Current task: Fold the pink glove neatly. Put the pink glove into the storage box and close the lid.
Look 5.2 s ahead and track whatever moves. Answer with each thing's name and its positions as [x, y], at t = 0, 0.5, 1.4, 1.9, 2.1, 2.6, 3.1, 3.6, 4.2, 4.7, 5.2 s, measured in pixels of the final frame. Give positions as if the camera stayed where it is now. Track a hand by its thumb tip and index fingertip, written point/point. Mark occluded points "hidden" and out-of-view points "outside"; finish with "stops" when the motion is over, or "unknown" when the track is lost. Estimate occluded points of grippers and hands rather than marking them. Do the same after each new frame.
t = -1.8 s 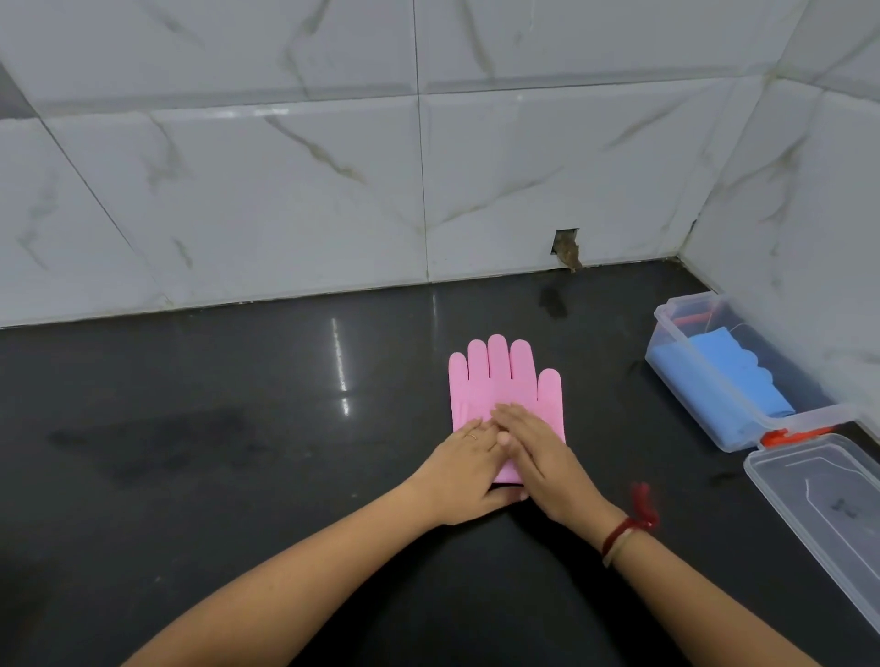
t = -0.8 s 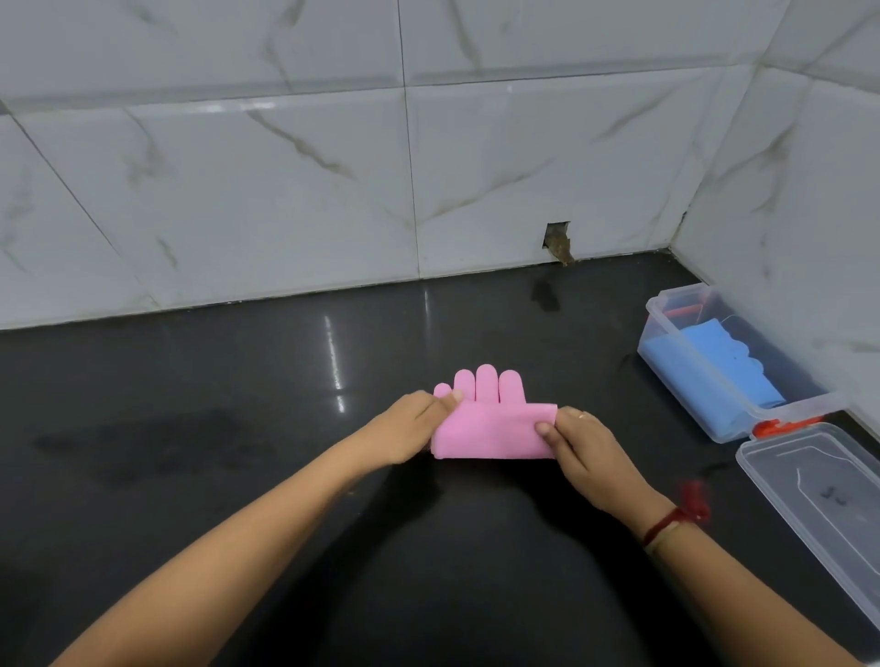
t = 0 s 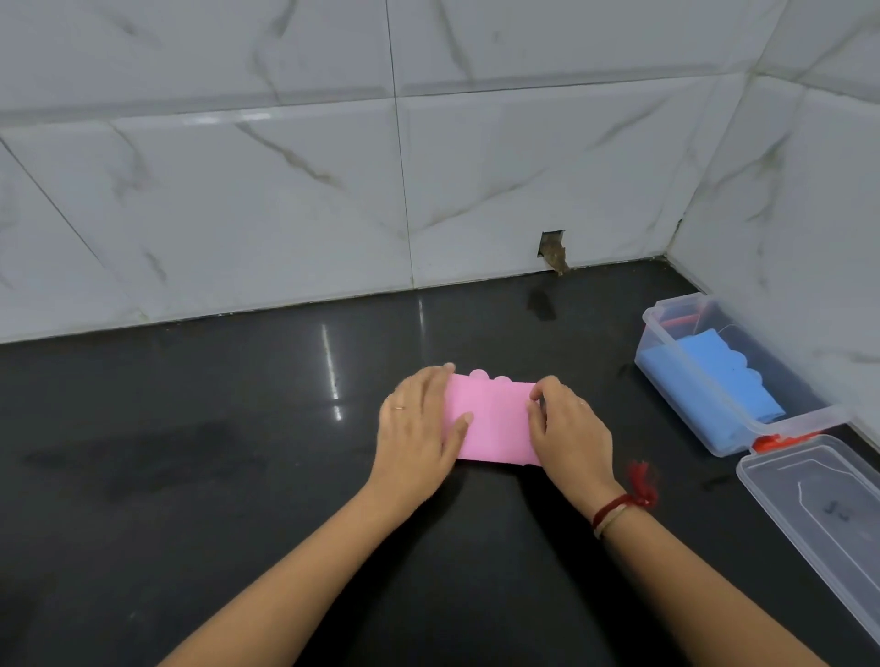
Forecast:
pink rubber glove: [492, 418] [474, 402] [496, 405] [491, 408] [490, 413] [487, 420] [508, 446] [518, 465] [658, 375] [724, 356] [706, 381]
left hand: [468, 410]/[444, 367] [504, 456]/[493, 385] [504, 422]/[479, 398] [500, 456]/[470, 436] [506, 476]/[478, 436] [418, 404]/[395, 402] [489, 451]/[475, 422] [501, 429]/[501, 427] [675, 313]/[671, 316] [745, 307]/[722, 302] [705, 326]/[702, 320]
right hand: [539, 397]/[541, 404] [474, 423]/[486, 376] [580, 428]/[564, 429] [543, 379]/[495, 417] [504, 386]/[493, 413] [515, 424]/[512, 424] [534, 467]/[521, 440] [534, 453]/[529, 447] [693, 384]/[689, 355] [779, 360]/[767, 336] [747, 384]/[740, 376]

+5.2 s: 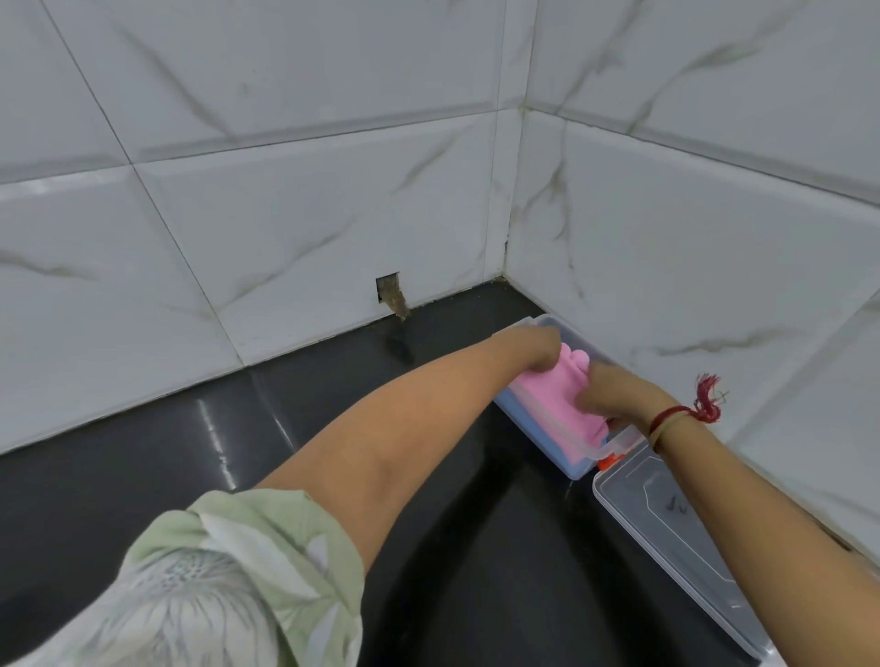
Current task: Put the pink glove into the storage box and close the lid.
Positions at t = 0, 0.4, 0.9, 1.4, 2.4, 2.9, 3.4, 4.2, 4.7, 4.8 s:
pink rubber glove: [557, 396] [562, 412] [591, 414] [562, 388] stops
clear plastic lid: [675, 534] [675, 534] [675, 534] [739, 560] [572, 652] [569, 397] [568, 388] stops
left hand: [540, 348]/[538, 340] [569, 354]/[565, 336] [591, 371]/[584, 363] [627, 560]/[630, 526] [542, 425]/[520, 447] [488, 358]/[486, 351] [500, 354]/[486, 352] [509, 346]/[484, 361] [516, 346]/[508, 339] [514, 344]/[510, 337]
right hand: [583, 401]/[578, 390] [575, 377]/[578, 370] [605, 380]/[607, 356] [656, 549]/[655, 525] [569, 530]/[589, 548] [595, 324]/[595, 342] [598, 332]/[601, 358] [598, 339]/[603, 363] stops

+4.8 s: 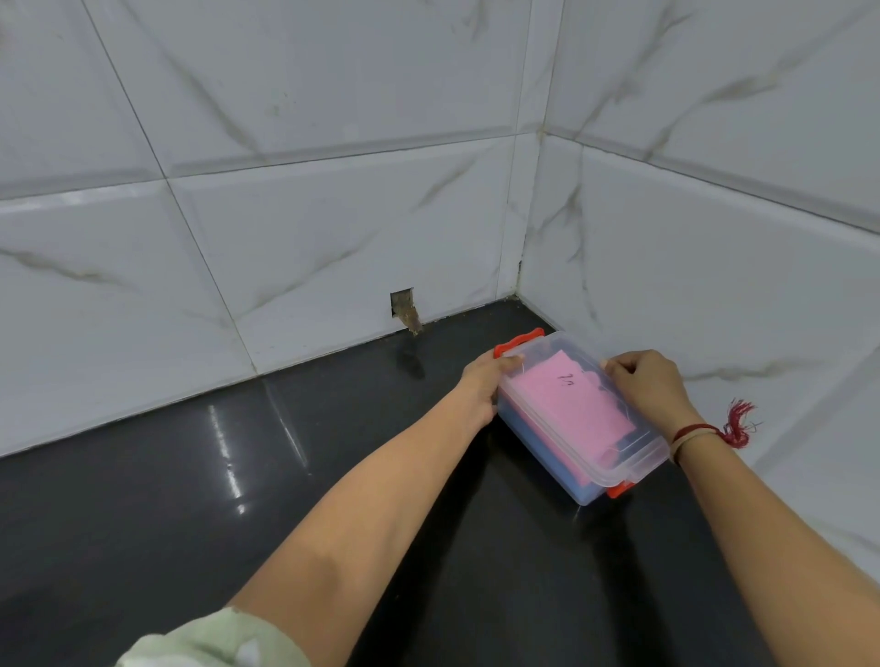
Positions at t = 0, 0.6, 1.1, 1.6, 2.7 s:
left hand: [526, 364]/[521, 356] [575, 391]/[566, 374] [636, 471]/[610, 418] [653, 488]/[610, 417] [593, 429]/[574, 393]
right hand: [608, 362]/[617, 387] [610, 361]/[614, 383] [671, 425]/[652, 435] [687, 462]/[661, 436] [659, 441]/[667, 392]

